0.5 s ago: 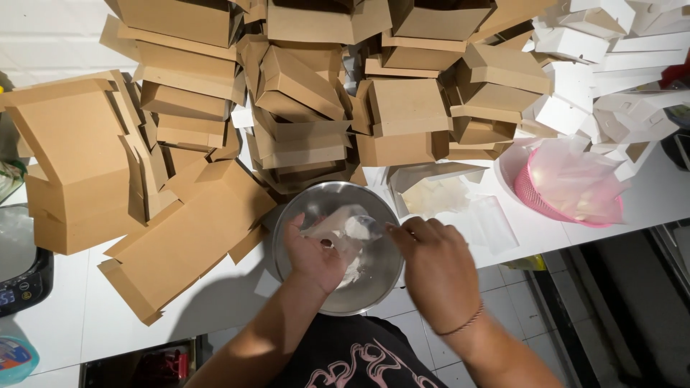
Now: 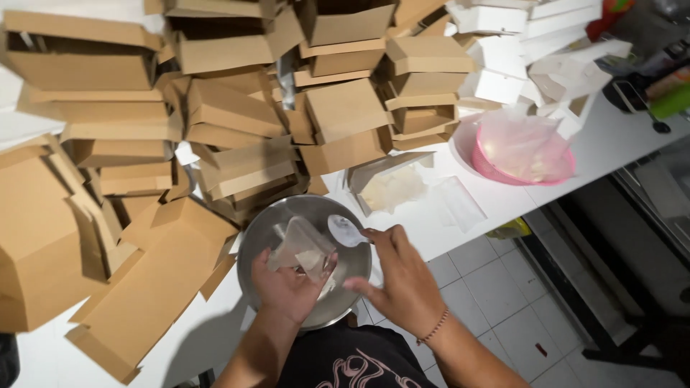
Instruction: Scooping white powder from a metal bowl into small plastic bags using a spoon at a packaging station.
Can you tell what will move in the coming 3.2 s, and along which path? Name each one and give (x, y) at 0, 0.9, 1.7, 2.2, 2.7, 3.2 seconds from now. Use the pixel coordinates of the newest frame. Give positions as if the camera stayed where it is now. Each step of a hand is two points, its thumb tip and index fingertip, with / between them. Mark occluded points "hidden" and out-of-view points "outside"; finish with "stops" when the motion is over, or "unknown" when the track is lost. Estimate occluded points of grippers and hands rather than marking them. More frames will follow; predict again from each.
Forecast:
metal spoon: (351, 234) (451, 160) (386, 167) (414, 160) (394, 245) (393, 241)
small clear plastic bag of powder: (302, 250) (415, 178) (383, 192) (395, 183) (400, 184) (400, 184)
left hand: (271, 248)/(298, 233) (299, 249)/(326, 244) (224, 320)/(255, 295) (226, 323)/(251, 297) (82, 330)/(89, 334) outside
right hand: (344, 286)/(362, 230) (455, 174)/(457, 174) (410, 178)/(385, 169) (423, 183)/(417, 158) (406, 252)/(393, 238) (397, 253)/(399, 232)

